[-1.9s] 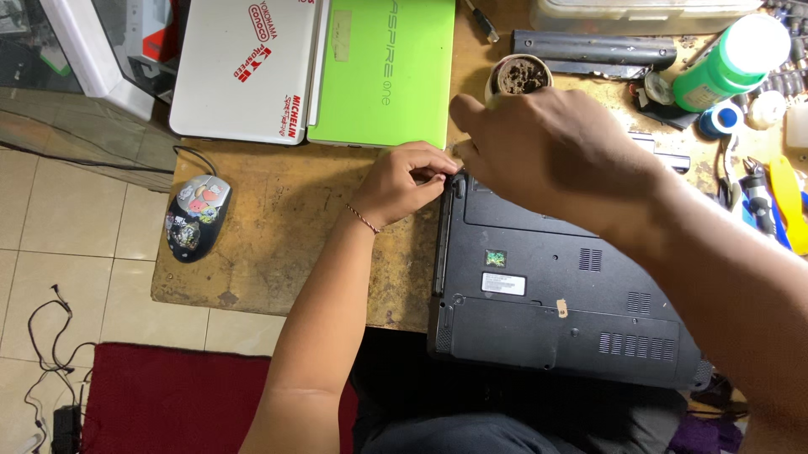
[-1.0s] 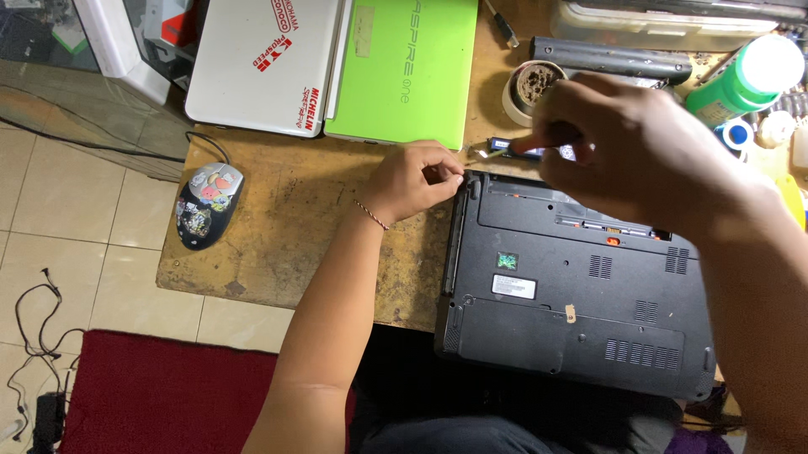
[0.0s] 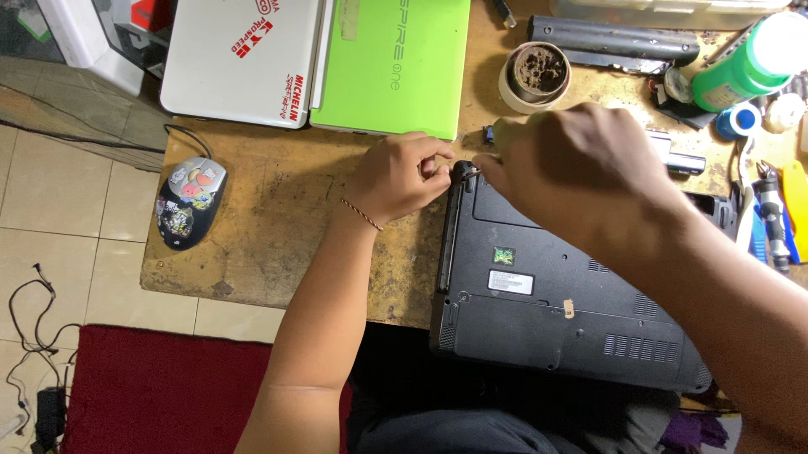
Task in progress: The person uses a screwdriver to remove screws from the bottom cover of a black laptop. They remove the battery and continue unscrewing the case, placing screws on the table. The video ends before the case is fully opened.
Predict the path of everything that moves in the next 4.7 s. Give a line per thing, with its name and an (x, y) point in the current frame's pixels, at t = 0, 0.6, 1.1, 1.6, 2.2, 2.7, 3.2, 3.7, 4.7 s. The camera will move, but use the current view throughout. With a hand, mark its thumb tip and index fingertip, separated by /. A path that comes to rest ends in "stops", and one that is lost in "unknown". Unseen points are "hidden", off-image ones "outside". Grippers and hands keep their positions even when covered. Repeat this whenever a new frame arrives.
screwdriver with dark handle: (480, 168) hidden hidden hidden hidden (479, 159) (495, 154) (493, 157) (481, 168)
left hand: (442, 169)/(453, 162) (432, 157)/(438, 158) (432, 178)/(430, 188) (430, 142)/(419, 156) (443, 171)/(465, 159) (447, 177)/(464, 164) (458, 188)/(464, 170) (438, 174)/(459, 166) (445, 172)/(461, 158)
right hand: (480, 160)/(526, 159) (495, 177)/(455, 121) (483, 175)/(467, 141) (492, 185)/(475, 130) (488, 146)/(494, 143) (492, 162)/(508, 150) (503, 157)/(519, 130) (494, 159)/(506, 161) (484, 179)/(483, 144)

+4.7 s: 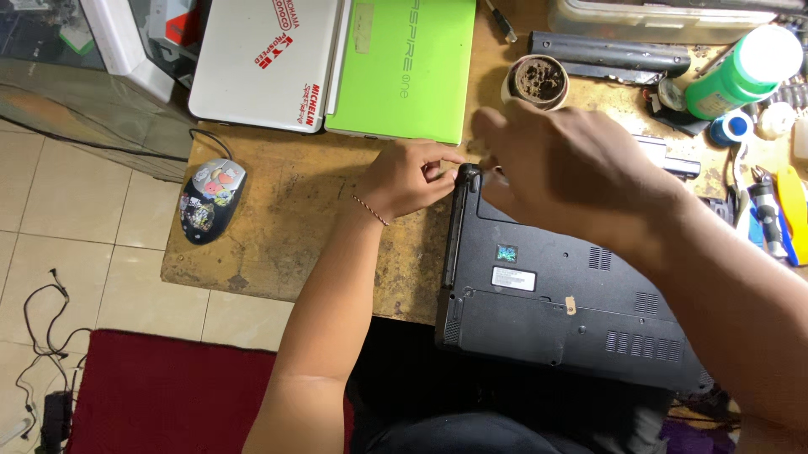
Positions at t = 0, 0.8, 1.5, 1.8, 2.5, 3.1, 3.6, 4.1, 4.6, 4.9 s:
screwdriver with dark handle: (487, 165) (504, 150) (623, 188) (619, 187) (577, 195) hidden hidden hidden hidden hidden
small dark screw: hidden (466, 172) hidden hidden hidden (427, 174) stops
left hand: (453, 174)/(469, 161) (463, 180)/(467, 178) (416, 176)/(415, 179) (414, 176)/(415, 177) (470, 178)/(465, 173) (554, 227)/(555, 189) (554, 216)/(555, 184) (550, 221)/(549, 189) (550, 219)/(545, 192) (549, 217)/(540, 190)
right hand: (490, 175)/(489, 143) (518, 143)/(541, 144) (652, 195)/(657, 190) (648, 193)/(652, 191) (590, 191)/(602, 195) (587, 183)/(616, 194) (613, 190)/(597, 180) (592, 180)/(599, 168) (601, 176)/(602, 168) (599, 191)/(590, 157)

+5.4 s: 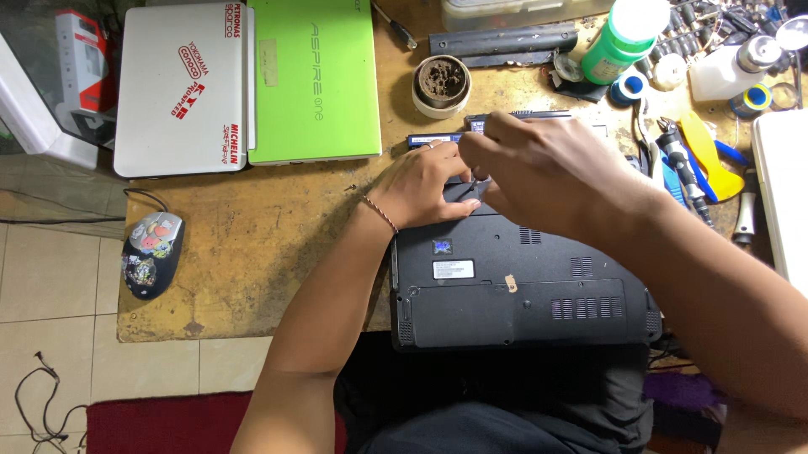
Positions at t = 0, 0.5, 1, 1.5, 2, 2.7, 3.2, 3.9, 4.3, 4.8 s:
screwdriver with dark handle: (478, 179) (484, 176) (487, 175) (505, 163) (493, 172) (490, 174) (487, 176) (516, 164) (583, 158) (674, 176)
left hand: (475, 207)/(462, 185) (475, 205)/(463, 183) (475, 207)/(462, 185) (472, 202)/(468, 181) (471, 202)/(466, 185) (471, 201)/(466, 184) (470, 202)/(466, 184) (473, 195)/(472, 181) (461, 161)/(460, 167) (364, 196)/(356, 198)
right hand: (492, 182)/(482, 155) (491, 176)/(485, 150) (500, 183)/(492, 155) (521, 166)/(529, 152) (500, 170)/(507, 170) (485, 170)/(480, 150) (493, 176)/(480, 148) (528, 171)/(539, 156) (594, 172)/(611, 149) (685, 175)/(712, 170)

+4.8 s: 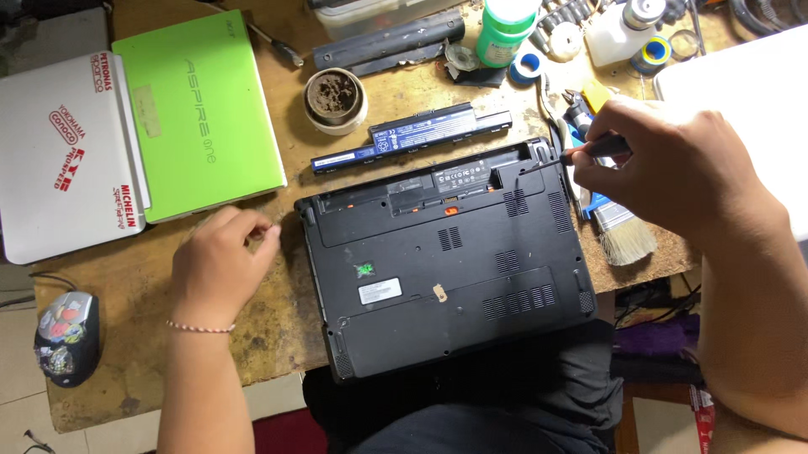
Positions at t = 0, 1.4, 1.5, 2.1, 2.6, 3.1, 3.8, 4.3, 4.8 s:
screwdriver with dark handle: (574, 155) (537, 162) (539, 162) (558, 161) (563, 161) (556, 161) (554, 159) (560, 157) (583, 146)
left hand: (276, 232)/(270, 235) (302, 215)/(297, 213) (373, 208)/(375, 203) (528, 188)/(514, 163) (526, 190)/(522, 167) stops
right hand: (584, 153)/(607, 144) (536, 166)/(553, 133) (539, 163)/(552, 138) (567, 160)/(545, 112) (569, 174)/(562, 134) (566, 169)/(555, 125) (568, 160)/(557, 120) (572, 170)/(557, 126) (594, 144)/(609, 119)

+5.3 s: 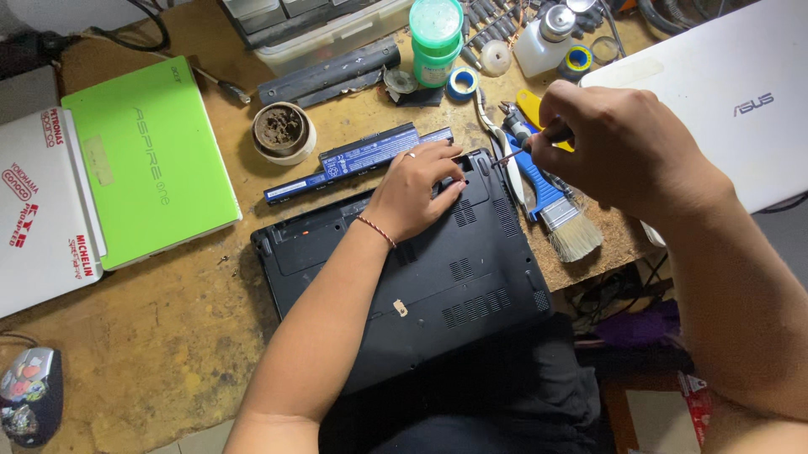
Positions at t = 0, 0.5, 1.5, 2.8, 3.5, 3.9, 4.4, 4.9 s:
screwdriver with dark handle: (533, 143) (527, 147) (506, 149) (520, 144) (517, 145) (516, 138) (521, 147) (523, 141)
left hand: (462, 185)/(459, 186) (464, 185)/(462, 184) (465, 185)/(462, 183) (464, 186)/(460, 185) (464, 188)/(462, 187) (465, 185)/(465, 184) (468, 182)/(469, 177) (464, 175)/(471, 159)
right hand: (540, 140)/(558, 120) (536, 140)/(551, 131) (508, 145)/(529, 141) (524, 146)/(525, 105) (528, 154)/(507, 113) (531, 135)/(522, 109) (535, 145)/(541, 131) (538, 138)/(548, 104)

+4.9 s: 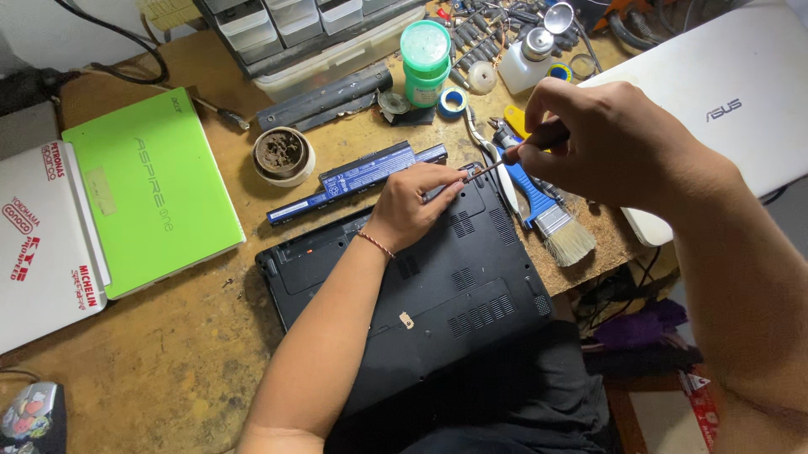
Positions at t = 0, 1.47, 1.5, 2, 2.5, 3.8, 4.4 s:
screwdriver with dark handle: (515, 154) (500, 149) stops
left hand: (460, 189)/(466, 173) (453, 194)/(453, 192) (453, 194)/(453, 193) (453, 194)/(455, 192) (455, 187)/(455, 188) (450, 183)/(449, 182) (454, 195)/(455, 194)
right hand: (529, 151)/(536, 120) (510, 142)/(517, 145) (509, 142)/(515, 142) (499, 147)/(533, 145) (488, 135)/(504, 112) (503, 134)/(518, 112) (511, 154)/(492, 106)

